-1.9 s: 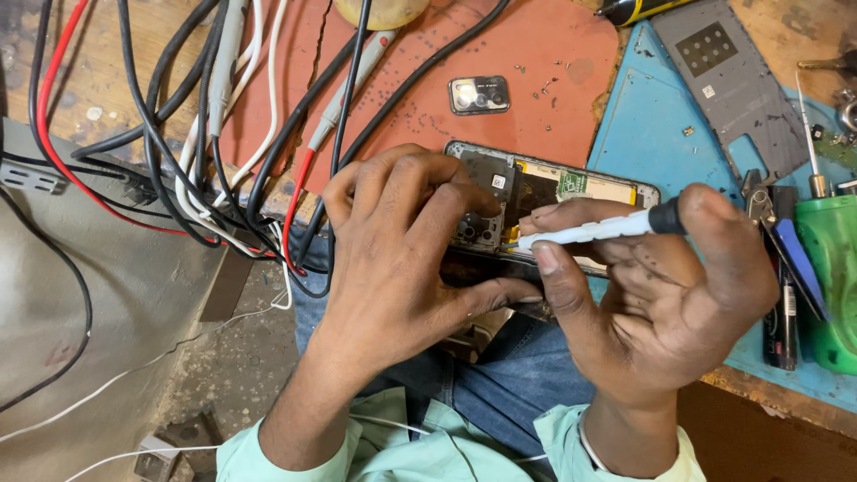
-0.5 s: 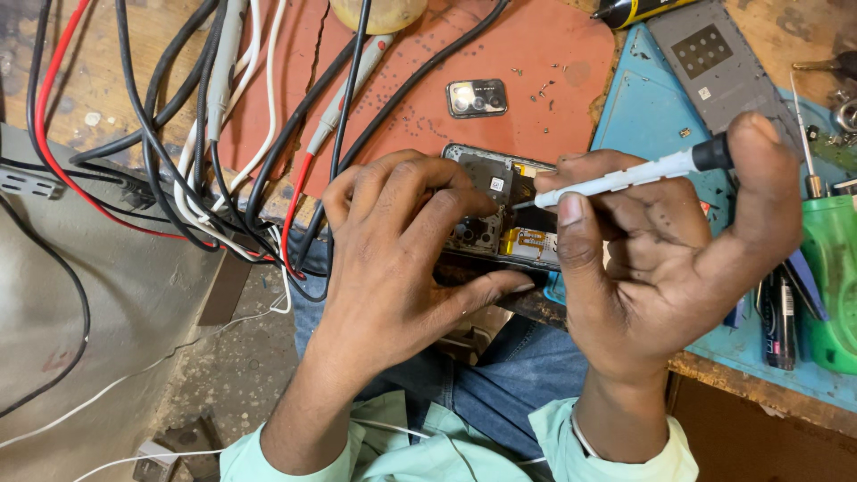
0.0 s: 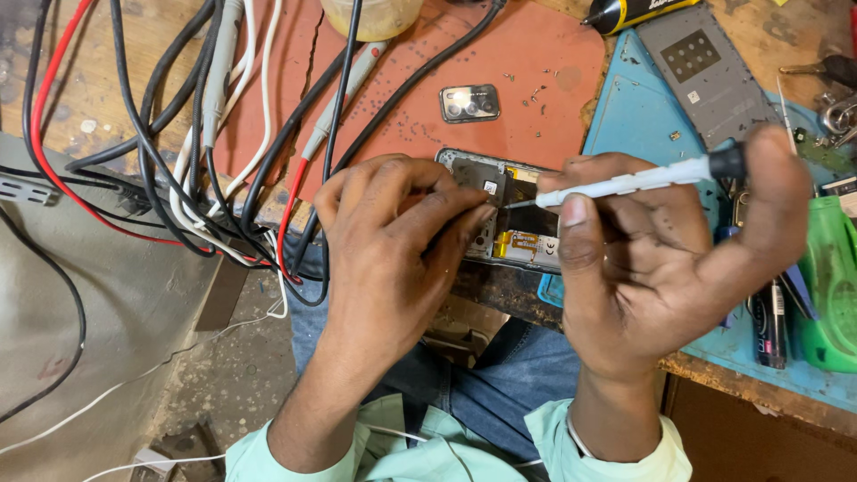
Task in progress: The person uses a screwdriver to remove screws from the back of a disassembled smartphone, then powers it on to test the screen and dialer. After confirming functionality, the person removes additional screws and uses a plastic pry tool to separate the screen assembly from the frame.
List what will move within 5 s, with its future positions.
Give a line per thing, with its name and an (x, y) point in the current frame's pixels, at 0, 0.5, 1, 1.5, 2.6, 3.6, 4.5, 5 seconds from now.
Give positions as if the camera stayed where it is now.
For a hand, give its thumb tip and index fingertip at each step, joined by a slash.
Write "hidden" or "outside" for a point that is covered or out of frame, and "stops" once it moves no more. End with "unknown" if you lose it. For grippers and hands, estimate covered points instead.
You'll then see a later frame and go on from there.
white precision screwdriver with black cap: (632, 182) (564, 205) (574, 193) (566, 183) (618, 174) (725, 292) (674, 267) (674, 267)
smartphone with back cover removed: (533, 214) (533, 223) (533, 223) (551, 221) (529, 213) (542, 214) stops
left hand: (484, 215)/(477, 193) (520, 91)/(519, 81) (546, 81)/(540, 70) (491, 216)/(508, 172) (507, 257)/(478, 176) (511, 277)/(482, 158) stops
right hand: (565, 212)/(709, 176) (523, 219)/(628, 159) (528, 209)/(653, 147) (548, 202)/(659, 139) (566, 193)/(713, 155) (718, 296)/(741, 314) (752, 312)/(775, 307) (752, 305)/(765, 301)

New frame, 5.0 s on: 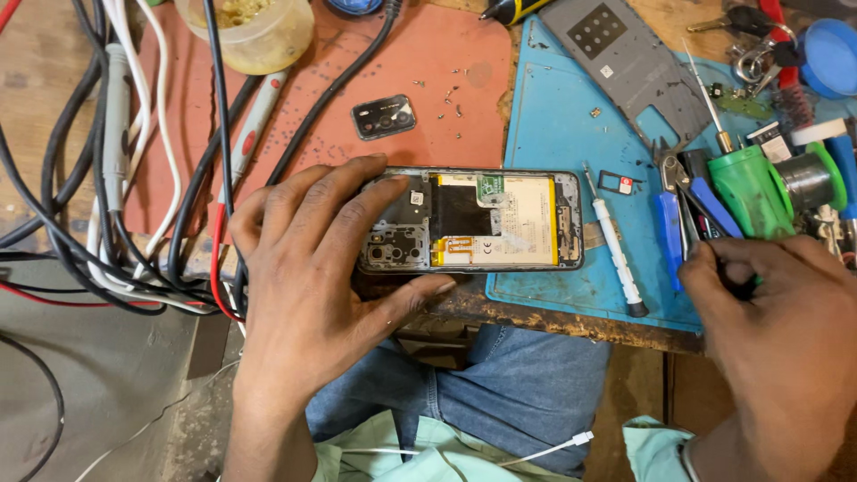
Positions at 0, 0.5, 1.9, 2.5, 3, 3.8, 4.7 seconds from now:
smartphone with back cover removed: (470, 221) (455, 217) (436, 226) (411, 226) (391, 226) (396, 226) (388, 219)
metal tweezers: hidden hidden (743, 247) (463, 176) (444, 153) (451, 160) (404, 145)
left hand: (445, 284)/(395, 179) (442, 287)/(369, 156) (429, 292)/(326, 139) (423, 296)/(299, 128) (419, 294)/(296, 127) (416, 296)/(301, 129) (417, 288)/(290, 139)
right hand: (701, 265)/(713, 258) (757, 302)/(762, 275) (740, 262)/(720, 237) (407, 186)/(423, 167) (386, 170)/(407, 164) (391, 166)/(406, 164) (367, 170)/(380, 165)

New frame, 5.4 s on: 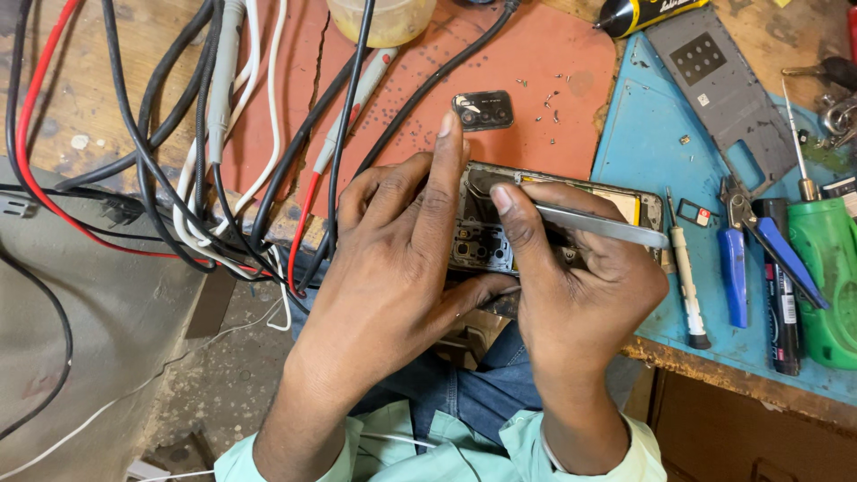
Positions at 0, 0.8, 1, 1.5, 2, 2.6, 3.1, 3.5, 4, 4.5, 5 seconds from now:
smartphone with back cover removed: (554, 225) (554, 223) (553, 223) (550, 227) (558, 242) (619, 252) (561, 210) (573, 179) (586, 178) (590, 178) (610, 185)
metal tweezers: (569, 218) (566, 180) (569, 175) (697, 188) (762, 202) (784, 203) stops
left hand: (502, 293)/(442, 119) (505, 292)/(441, 121) (507, 292)/(442, 120) (512, 294)/(451, 124) (523, 309)/(466, 123) (559, 364)/(515, 121) (518, 165)/(637, 192) (664, 232)/(506, 68) (679, 257)/(524, 66) (689, 265)/(536, 75) (701, 273)/(556, 64)
right hand: (506, 194)/(526, 181) (501, 176)/(515, 167) (499, 166)/(514, 161) (614, 167)/(624, 174) (783, 215)/(829, 202) (686, 271)/(713, 256) (690, 281)/(714, 264) (661, 342)/(693, 307) (645, 333)/(677, 298) (642, 341)/(664, 306) (650, 335)/(677, 298)

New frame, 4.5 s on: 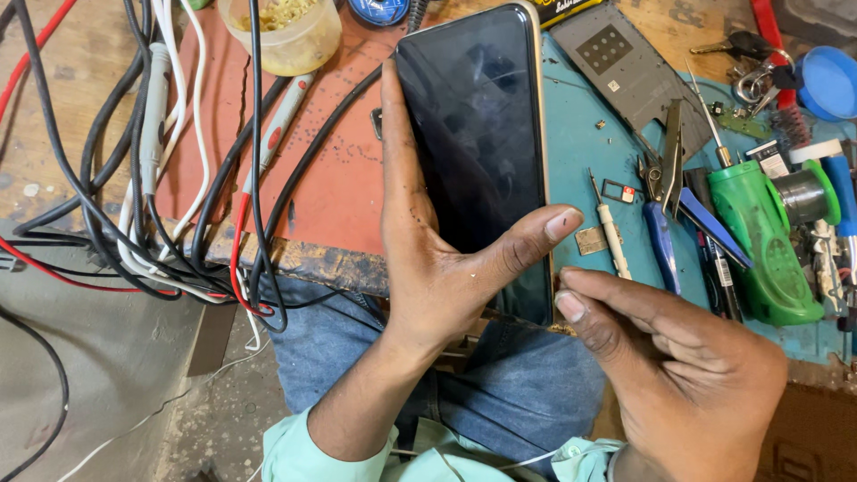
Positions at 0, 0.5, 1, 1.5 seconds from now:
smartphone with back cover removed: (479, 161) (495, 164) (545, 180) (609, 191)
left hand: (566, 221)/(401, 80) (578, 227)/(417, 69) (596, 254)/(459, 69) (586, 304)/(556, 88)
right hand: (573, 308)/(588, 271) (576, 300)/(594, 260) (579, 278)/(640, 210) (746, 208)/(758, 157)

